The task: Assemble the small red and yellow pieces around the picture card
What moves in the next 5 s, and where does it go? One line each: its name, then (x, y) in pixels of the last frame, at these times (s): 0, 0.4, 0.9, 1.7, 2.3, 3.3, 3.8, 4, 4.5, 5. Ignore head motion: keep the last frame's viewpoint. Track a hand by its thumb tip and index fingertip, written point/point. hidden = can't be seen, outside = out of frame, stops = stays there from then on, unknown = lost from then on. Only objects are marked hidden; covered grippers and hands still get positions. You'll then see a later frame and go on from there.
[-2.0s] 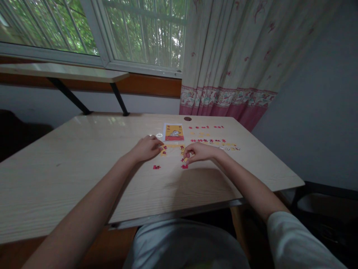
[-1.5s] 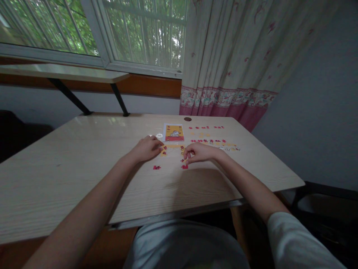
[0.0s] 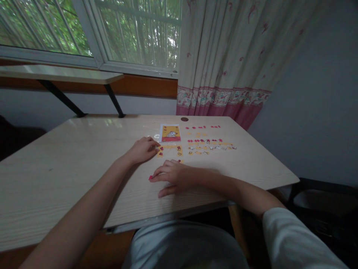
plain yellow puzzle piece: (205, 134) (205, 134) (205, 134) (205, 134) hidden (198, 134) (176, 148) (175, 147) (173, 147) (172, 145)
left hand: (158, 149)/(159, 146) (158, 149)/(159, 146) (158, 149)/(159, 146) (158, 149)/(159, 146) (158, 149)/(159, 146) (158, 149)/(159, 146) (170, 148)/(172, 149) (173, 148)/(173, 151) (173, 145)/(170, 147) (172, 146)/(176, 141)
right hand: (158, 198)/(151, 182) (159, 199)/(150, 183) (159, 198)/(150, 182) (171, 163)/(168, 158) (208, 134)/(206, 133) (199, 134)/(197, 133) (177, 150)/(175, 143) (174, 151)/(173, 144) (173, 149)/(174, 148) (174, 148)/(174, 144)

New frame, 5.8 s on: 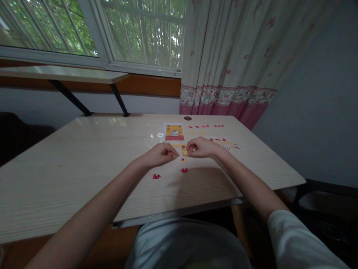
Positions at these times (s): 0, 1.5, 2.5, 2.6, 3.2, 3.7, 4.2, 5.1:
left hand: (176, 157)/(179, 157) (176, 164)/(183, 163) (177, 161)/(183, 159) (178, 160)/(183, 158) (178, 161)/(183, 160) (180, 162)/(185, 162) (180, 162)/(185, 161) (185, 161)/(183, 159)
right hand: (189, 155)/(188, 153) (188, 155)/(187, 157) (190, 147)/(188, 148) (189, 147)/(187, 148) (185, 154)/(186, 152) stops

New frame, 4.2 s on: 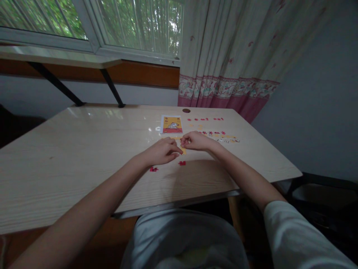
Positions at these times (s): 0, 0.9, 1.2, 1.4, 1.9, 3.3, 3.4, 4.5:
plain yellow puzzle piece: hidden hidden hidden hidden hidden (197, 127) (193, 128) (169, 140)
left hand: (178, 155)/(182, 154) (183, 154)/(181, 152) (181, 154)/(180, 152) (182, 154)/(179, 154) (181, 152)/(183, 149) (163, 136)/(166, 137) (164, 137)/(167, 138) (165, 141)/(166, 144)
right hand: (185, 146)/(183, 147) (183, 146)/(182, 145) (183, 147)/(182, 145) (184, 147)/(182, 145) (200, 129)/(199, 130) (197, 128)/(198, 127) (192, 129)/(193, 128) (172, 142)/(171, 141)

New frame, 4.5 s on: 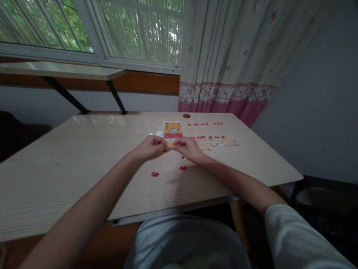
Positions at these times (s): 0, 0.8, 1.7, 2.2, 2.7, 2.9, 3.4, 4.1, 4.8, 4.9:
plain yellow puzzle piece: (171, 146) (172, 151) (168, 157) stops
left hand: (167, 146)/(167, 150) (161, 145)/(162, 146) (165, 148)/(163, 141) (159, 145)/(159, 144) (161, 147)/(155, 149) (163, 150)/(154, 151) (160, 146)/(157, 149) (162, 147)/(163, 144) stops
right hand: (173, 147)/(172, 146) (174, 149)/(175, 149) (175, 151)/(174, 152) (176, 150)/(175, 151) (170, 141)/(167, 142) (167, 139)/(162, 141) (185, 138)/(180, 140) (183, 146)/(183, 144) stops

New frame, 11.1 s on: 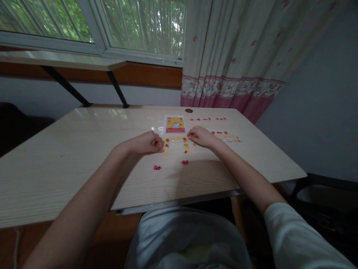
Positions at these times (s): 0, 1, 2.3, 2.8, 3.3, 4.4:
left hand: (163, 151)/(160, 153) (163, 150)/(155, 149) (162, 145)/(164, 141) (161, 144)/(163, 141) (161, 144)/(163, 141) (164, 152)/(159, 146)
right hand: (189, 137)/(188, 137) (189, 138)/(187, 138) (234, 127)/(232, 128) (238, 131)/(238, 132) (220, 132)/(218, 134) (196, 147)/(193, 144)

